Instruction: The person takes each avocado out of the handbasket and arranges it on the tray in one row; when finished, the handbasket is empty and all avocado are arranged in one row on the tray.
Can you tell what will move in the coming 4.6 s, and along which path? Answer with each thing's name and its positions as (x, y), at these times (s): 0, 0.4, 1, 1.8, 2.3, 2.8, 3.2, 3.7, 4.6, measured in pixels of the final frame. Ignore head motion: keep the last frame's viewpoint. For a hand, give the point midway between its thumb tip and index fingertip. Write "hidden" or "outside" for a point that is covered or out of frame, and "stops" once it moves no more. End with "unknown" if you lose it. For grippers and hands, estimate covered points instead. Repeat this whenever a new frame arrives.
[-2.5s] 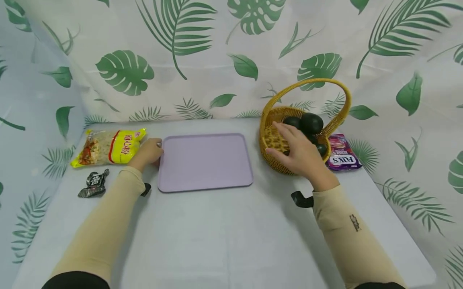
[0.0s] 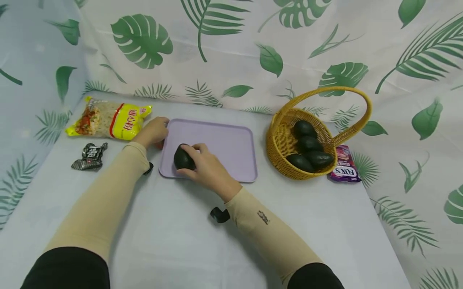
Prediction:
dark green avocado: (184, 159) (167, 162) stops
dark green avocado: (304, 130) (304, 130) (304, 130) (304, 130) (304, 130) (302, 129) (300, 129) (291, 130) (287, 131)
right hand: (188, 158) (171, 160) (179, 159) (282, 133) (317, 116) (313, 119) (307, 125) (295, 127) (288, 130)

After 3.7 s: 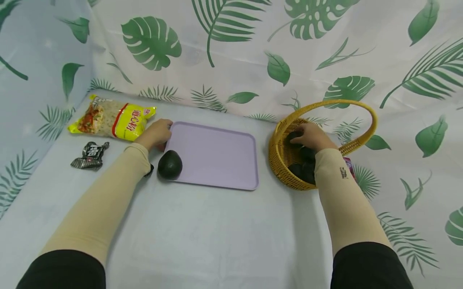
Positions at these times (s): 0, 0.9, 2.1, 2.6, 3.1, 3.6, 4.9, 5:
dark green avocado: (295, 139) (291, 140) (263, 153) (204, 169) (193, 169) stops
right hand: (299, 136) (292, 139) (267, 155) (209, 172) (198, 169) (200, 166) (318, 143) (323, 140)

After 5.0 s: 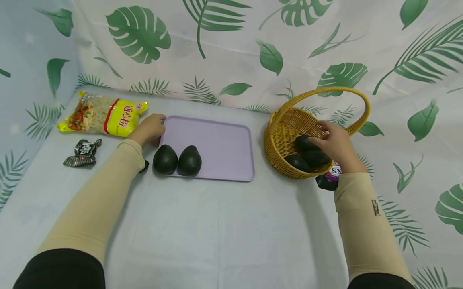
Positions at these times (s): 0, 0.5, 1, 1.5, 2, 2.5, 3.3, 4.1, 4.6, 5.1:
dark green avocado: (305, 144) (303, 144) (300, 142) (297, 142) (297, 142) (296, 137) (215, 164) (212, 164) stops
right hand: (318, 129) (312, 139) (301, 140) (301, 138) (302, 137) (301, 136) (222, 168) (219, 167) stops

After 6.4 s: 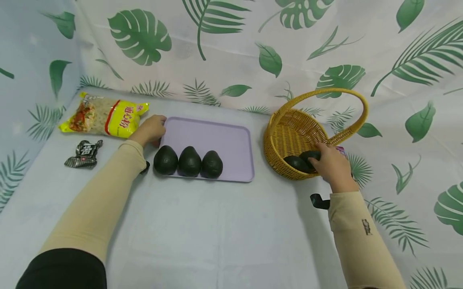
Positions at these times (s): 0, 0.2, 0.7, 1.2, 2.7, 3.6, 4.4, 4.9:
dark green avocado: (311, 157) (309, 156) (305, 150) (307, 146) (235, 166) stops
right hand: (319, 151) (317, 152) (309, 147) (310, 143) (241, 170) (239, 169) (305, 157) (295, 152)

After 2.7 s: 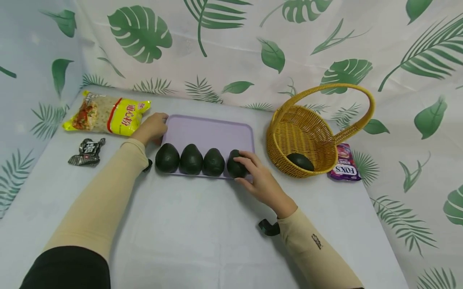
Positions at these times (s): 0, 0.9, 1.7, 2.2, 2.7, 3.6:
dark green avocado: (300, 162) (300, 162) (298, 159) (295, 153) (295, 149) (257, 163)
right hand: (243, 169) (241, 167) (308, 155) (298, 150) (298, 144) (260, 165)

